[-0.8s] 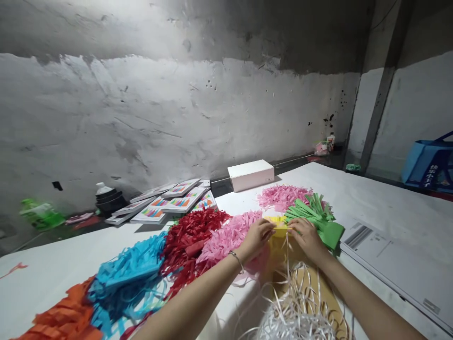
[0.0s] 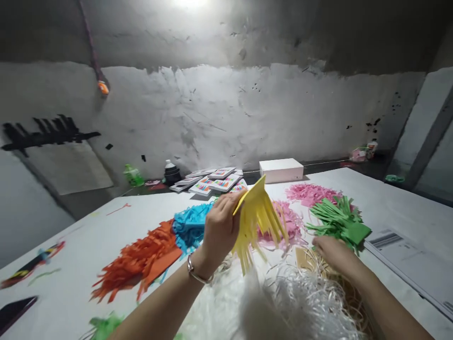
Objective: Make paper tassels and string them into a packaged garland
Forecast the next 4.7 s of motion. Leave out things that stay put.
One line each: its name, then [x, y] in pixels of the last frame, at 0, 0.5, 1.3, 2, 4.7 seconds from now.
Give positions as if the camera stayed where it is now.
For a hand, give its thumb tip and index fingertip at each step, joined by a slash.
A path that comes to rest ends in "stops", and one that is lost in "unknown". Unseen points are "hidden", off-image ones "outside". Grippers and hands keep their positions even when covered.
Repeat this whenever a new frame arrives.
stack of yellow fringed paper: [256, 219] [234, 262] [194, 336] outside [307, 221]
right hand: [306, 235]/[308, 235] [224, 283]/[226, 274] [172, 332]/outside [192, 327]/[183, 328] outside/[323, 324]

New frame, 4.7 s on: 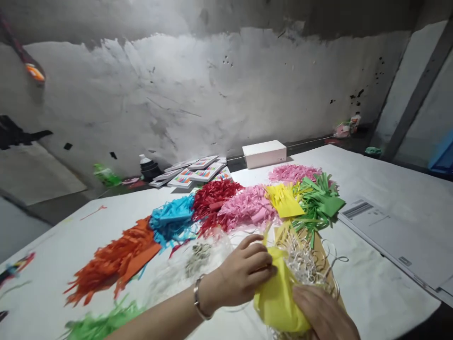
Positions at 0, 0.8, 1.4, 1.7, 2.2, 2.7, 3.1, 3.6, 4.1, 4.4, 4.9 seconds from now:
yellow fringed paper tassel: [280, 295] outside outside outside outside outside outside outside outside outside outside
left hand: [268, 280]/[281, 282] outside outside outside outside outside outside outside outside outside outside
right hand: [296, 322]/[281, 302] outside outside outside outside outside outside outside outside outside outside

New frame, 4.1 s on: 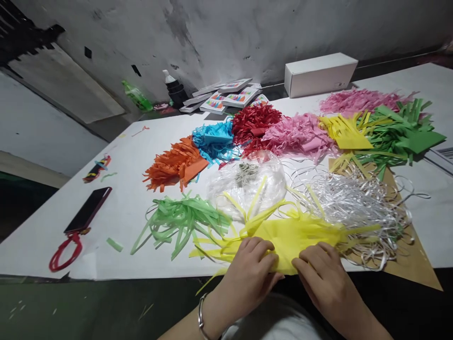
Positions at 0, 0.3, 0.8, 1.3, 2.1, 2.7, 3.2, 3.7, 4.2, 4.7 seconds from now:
yellow fringed paper tassel: [285, 244] [286, 248] [285, 241] [276, 237] [279, 244] [282, 240] [277, 241] [278, 246] [279, 245] [273, 244]
left hand: [283, 276]/[279, 265] [279, 270]/[283, 265] [264, 236]/[264, 245] [262, 228]/[261, 235] [265, 248]/[269, 252] [263, 233]/[260, 242] [266, 237]/[265, 233] [265, 247]/[263, 256] [262, 242]/[261, 248] [269, 247]/[268, 251]
right hand: [303, 265]/[292, 264] [304, 264]/[291, 258] [314, 245]/[306, 243] [289, 244]/[282, 244] [295, 253]/[285, 247] [303, 232]/[302, 235] [291, 245]/[280, 244] [302, 258]/[288, 252] [296, 244]/[291, 246] [278, 247]/[275, 253]

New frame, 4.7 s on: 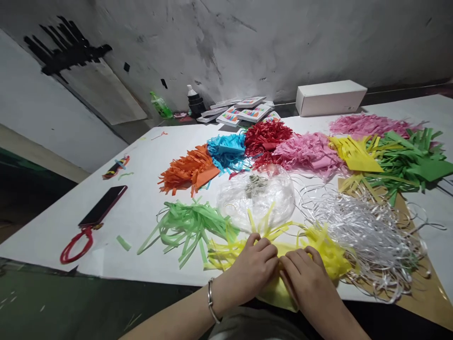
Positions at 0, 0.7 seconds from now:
right hand: [286, 264]/[282, 270] [308, 275]/[294, 272]

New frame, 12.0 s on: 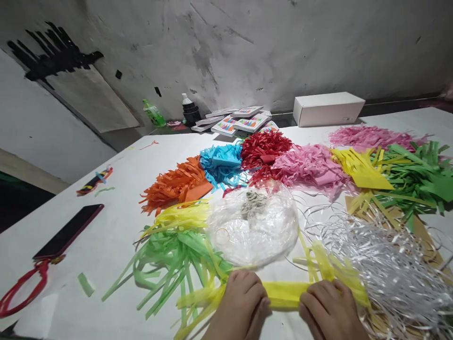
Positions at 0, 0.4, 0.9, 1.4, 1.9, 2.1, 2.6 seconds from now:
yellow fringed paper tassel: [285, 294] [284, 291] [278, 296] [277, 299] [286, 301] [286, 301] [276, 297]
left hand: [263, 297]/[265, 306] [260, 282]/[262, 296] [272, 295]/[276, 300] [270, 297]/[274, 311] [260, 292]/[264, 300] [268, 298]/[272, 305] [270, 296]/[274, 304]
right hand: [310, 300]/[306, 310] [306, 281]/[304, 285] [291, 303]/[281, 300] [289, 306]/[281, 312] [311, 295]/[308, 303] [309, 300]/[298, 296] [289, 302]/[281, 312]

